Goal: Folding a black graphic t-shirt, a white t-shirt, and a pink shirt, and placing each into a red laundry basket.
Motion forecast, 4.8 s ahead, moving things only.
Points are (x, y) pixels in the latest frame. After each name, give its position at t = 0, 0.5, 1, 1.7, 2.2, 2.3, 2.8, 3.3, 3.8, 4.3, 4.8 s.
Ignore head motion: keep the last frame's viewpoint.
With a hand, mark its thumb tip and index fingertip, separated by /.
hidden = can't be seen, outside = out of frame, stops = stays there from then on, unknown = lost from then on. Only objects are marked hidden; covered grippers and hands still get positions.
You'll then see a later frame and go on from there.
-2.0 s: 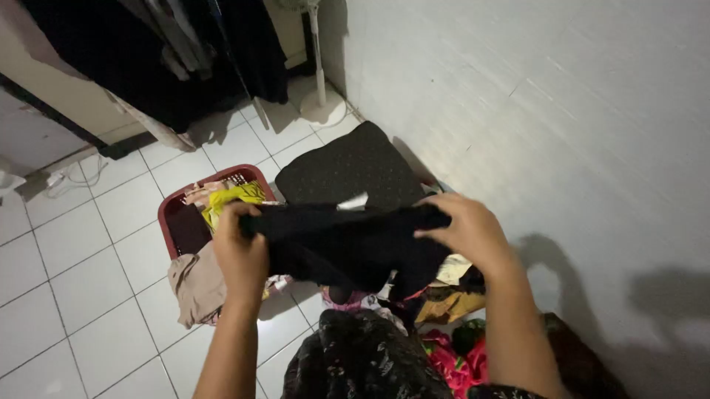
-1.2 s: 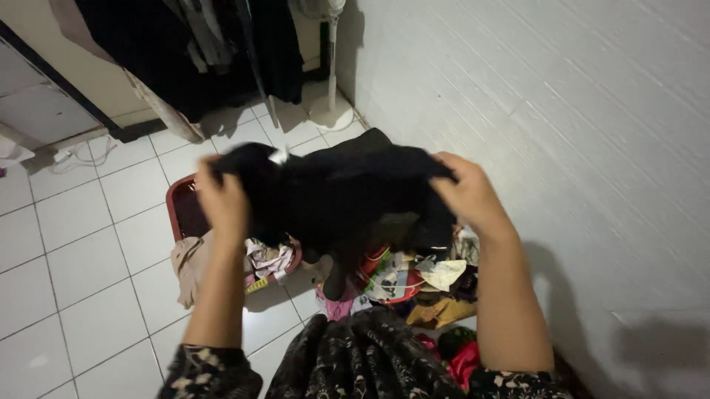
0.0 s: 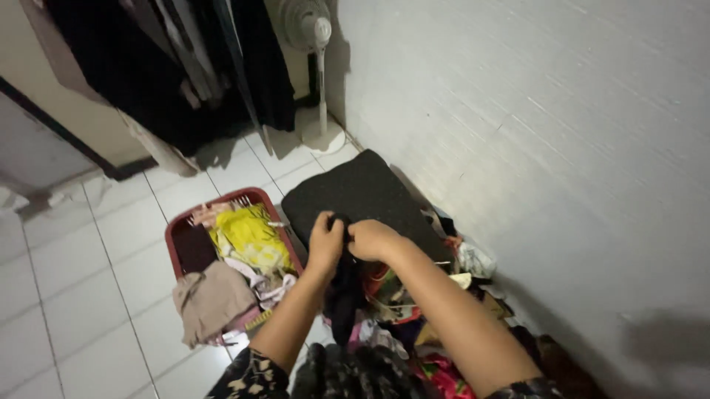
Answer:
black graphic t-shirt: (344, 277) (355, 263) (361, 241) (370, 201) (366, 224) (369, 215) (371, 220) (370, 244) (375, 247) (396, 246) (372, 263)
left hand: (339, 219)/(335, 209) (359, 160)/(352, 166) (415, 129)/(405, 131) (356, 126)/(353, 116) (374, 175)/(362, 155) (368, 178)/(363, 151) (360, 188)/(362, 177) (351, 178)/(348, 174) (367, 219)/(374, 206) (387, 240)/(390, 220) (359, 263)/(366, 238)
right hand: (349, 241)/(353, 235) (350, 251)/(356, 250) (380, 236)/(387, 243) (431, 170)/(422, 175) (386, 174)/(389, 173) (377, 179)/(390, 167) (387, 190)/(389, 190) (390, 188)/(398, 183) (415, 218)/(400, 191) (402, 223)/(399, 209) (371, 244)/(368, 228)

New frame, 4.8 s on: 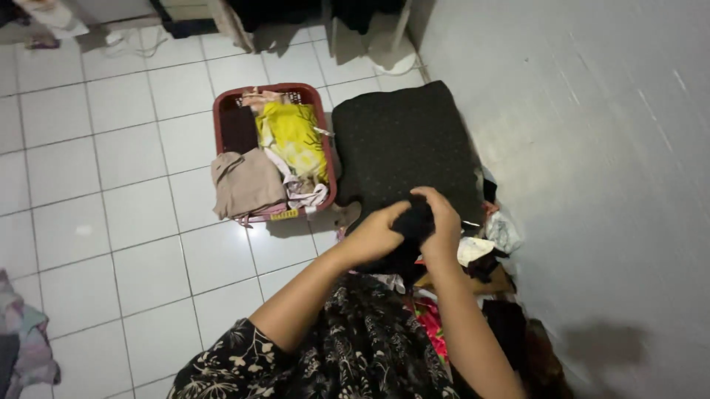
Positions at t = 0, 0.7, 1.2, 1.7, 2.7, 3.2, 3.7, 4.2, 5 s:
black graphic t-shirt: (407, 233) (413, 235) (445, 242) (441, 243) (440, 241) (432, 230) (460, 229) (474, 229) (454, 207)
left hand: (395, 230)/(410, 206) (407, 245)/(408, 221) (441, 260)/(446, 228) (436, 238)/(442, 224) (425, 235)/(429, 215) (413, 214)/(416, 197) (440, 240)/(449, 215) (467, 239)/(466, 208) (446, 195)/(442, 176)
right hand: (412, 213)/(415, 195) (430, 229)/(424, 219) (471, 238)/(473, 218) (450, 238)/(461, 221) (440, 224)/(453, 205) (436, 225)/(446, 208) (474, 222)/(491, 203) (488, 219)/(495, 197) (462, 200)/(462, 184)

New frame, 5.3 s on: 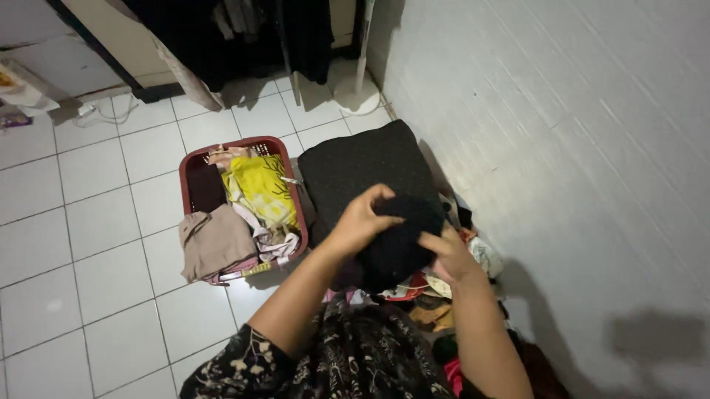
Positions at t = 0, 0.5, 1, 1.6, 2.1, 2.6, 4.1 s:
black graphic t-shirt: (397, 238) (374, 220) (371, 218) (362, 239) (387, 218) (411, 235) (391, 249)
left hand: (400, 225)/(392, 212) (358, 207)/(355, 191) (352, 206)/(352, 190) (365, 207)/(366, 203) (218, 104)/(221, 107) (399, 230)/(403, 189) (380, 240)/(386, 210)
right hand: (419, 238)/(405, 213) (385, 217)/(399, 200) (381, 208)/(392, 200) (389, 224)/(416, 177) (453, 212)/(460, 208) (419, 232)/(430, 202) (405, 235)/(402, 209)

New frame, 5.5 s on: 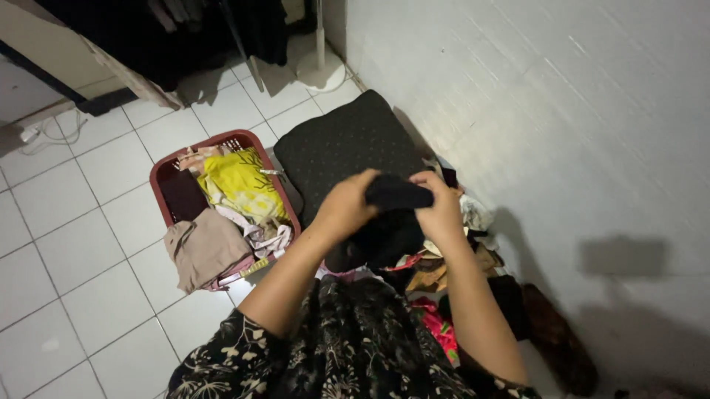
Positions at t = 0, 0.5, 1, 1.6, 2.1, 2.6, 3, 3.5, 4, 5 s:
black graphic t-shirt: (392, 216) (395, 211) (398, 214) (386, 213) (377, 213) (393, 210) (403, 205) (402, 200) (395, 216) (413, 213)
left hand: (380, 213)/(379, 179) (384, 209)/(380, 176) (385, 222)/(387, 192) (370, 207)/(374, 183) (360, 197)/(361, 176) (377, 201)/(376, 174) (393, 213)/(390, 183) (404, 248)/(408, 234) (382, 216)/(383, 192) (403, 223)/(408, 195)
right hand: (411, 198)/(413, 181) (412, 197)/(410, 174) (407, 192)/(413, 166) (397, 199)/(398, 178) (387, 205)/(388, 182) (407, 195)/(403, 166) (409, 187)/(408, 166) (415, 184)/(411, 172) (406, 202)/(406, 183) (425, 191)/(431, 182)

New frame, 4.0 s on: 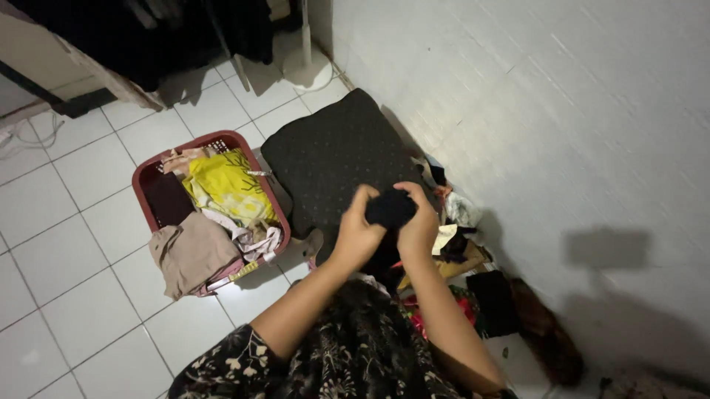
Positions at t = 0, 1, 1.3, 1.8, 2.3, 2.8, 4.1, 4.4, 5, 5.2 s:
black graphic t-shirt: (388, 219) (406, 217) (399, 219) (382, 221) (333, 249) (309, 268) (365, 214) (355, 225) (352, 203) (361, 189)
left hand: (375, 220)/(375, 196) (397, 228)/(401, 199) (397, 235)/(389, 204) (375, 227)/(371, 204) (333, 218)/(318, 203) (291, 239)/(287, 224) (344, 232)/(326, 196) (327, 198)/(337, 185) (329, 208)/(326, 178) (336, 200)/(338, 166)
right hand: (399, 206)/(398, 187) (418, 195)/(423, 185) (411, 194)/(415, 181) (385, 203)/(387, 183) (348, 244)/(334, 227) (344, 254)/(330, 256) (374, 183)/(362, 169) (414, 166)/(427, 149) (351, 235)/(347, 214) (346, 223)/(345, 201)

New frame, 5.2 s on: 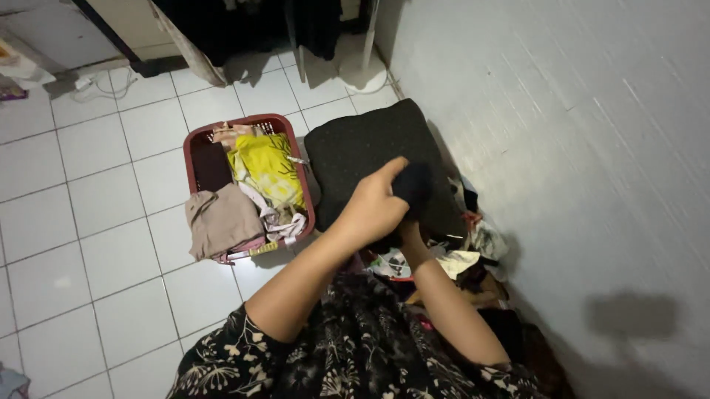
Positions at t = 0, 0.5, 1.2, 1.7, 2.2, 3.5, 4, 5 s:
black graphic t-shirt: (413, 194) (408, 224) (451, 227) (398, 206) (372, 206) (394, 242) (410, 200) (404, 97)
left hand: (396, 198)/(404, 166) (412, 211)/(392, 168) (416, 232)/(410, 200) (359, 144)/(356, 136) (373, 134)/(385, 136) (423, 210)/(435, 196) (305, 131)/(306, 122) (244, 23)/(245, 4)
right hand: (385, 225)/(389, 203) (432, 180)/(427, 174) (500, 179)/(472, 173) (455, 220)/(463, 183) (411, 211)/(410, 178) (448, 220)/(451, 203) (525, 201)/(518, 192) (661, 33)/(659, 13)

